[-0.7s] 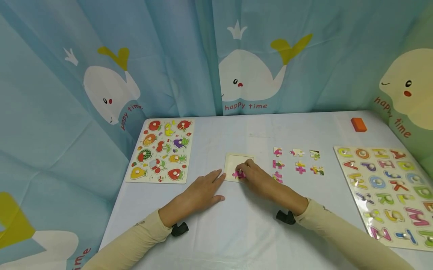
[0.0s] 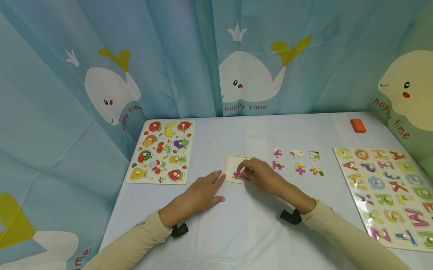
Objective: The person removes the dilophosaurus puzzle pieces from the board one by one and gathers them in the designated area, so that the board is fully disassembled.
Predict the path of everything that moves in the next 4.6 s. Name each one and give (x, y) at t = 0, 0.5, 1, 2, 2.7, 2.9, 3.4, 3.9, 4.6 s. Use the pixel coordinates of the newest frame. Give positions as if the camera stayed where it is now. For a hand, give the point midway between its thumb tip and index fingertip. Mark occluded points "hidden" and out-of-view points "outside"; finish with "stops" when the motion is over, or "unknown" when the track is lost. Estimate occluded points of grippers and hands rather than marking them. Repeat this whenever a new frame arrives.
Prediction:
magenta jigsaw piece: (240, 175) (274, 165) (304, 179) (300, 182) stops
pink and green corner jigsaw piece: (249, 176) (249, 176) (249, 176) (249, 176) (249, 175) (249, 176) (248, 176) (248, 176) (313, 172)
right hand: (251, 173) (286, 164) (314, 176) (296, 173) (255, 177) (255, 178) (256, 178) (258, 174) (321, 170)

